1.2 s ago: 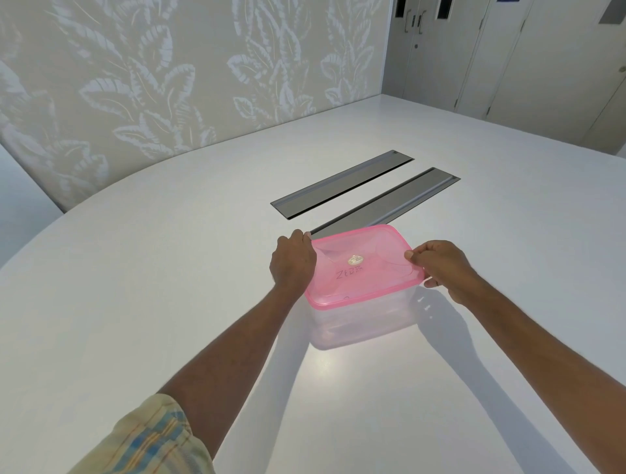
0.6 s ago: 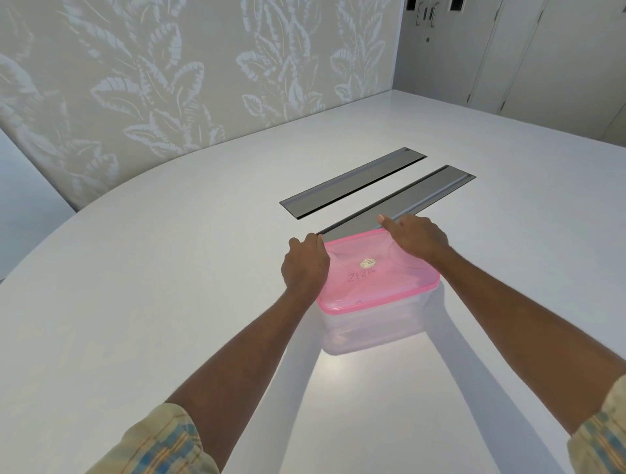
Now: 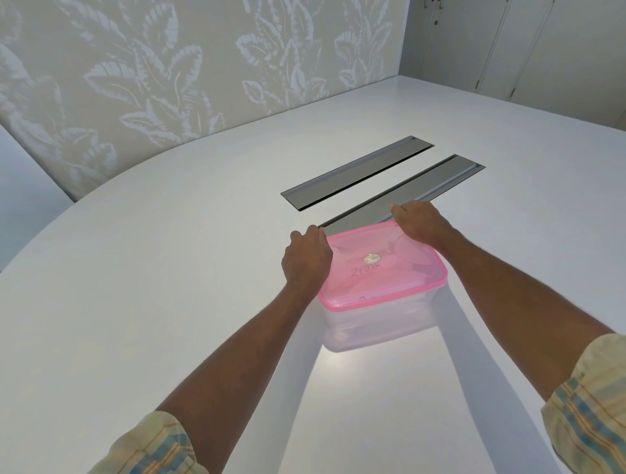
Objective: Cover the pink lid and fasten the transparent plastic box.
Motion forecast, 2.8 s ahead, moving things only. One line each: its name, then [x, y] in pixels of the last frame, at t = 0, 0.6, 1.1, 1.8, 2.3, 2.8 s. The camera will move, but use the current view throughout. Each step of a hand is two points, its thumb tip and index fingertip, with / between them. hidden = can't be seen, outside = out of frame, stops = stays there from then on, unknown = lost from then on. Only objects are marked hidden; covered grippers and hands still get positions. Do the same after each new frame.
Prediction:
left hand: [316, 228]/[314, 239] [313, 230]/[303, 246] [313, 231]/[303, 248] [307, 232]/[303, 246] [317, 263]/[316, 294] [316, 264]/[327, 298]
right hand: [396, 206]/[404, 225] [399, 205]/[402, 218] [410, 218]/[431, 246] [426, 232]/[441, 253] [424, 231]/[436, 246] [427, 229]/[430, 256]

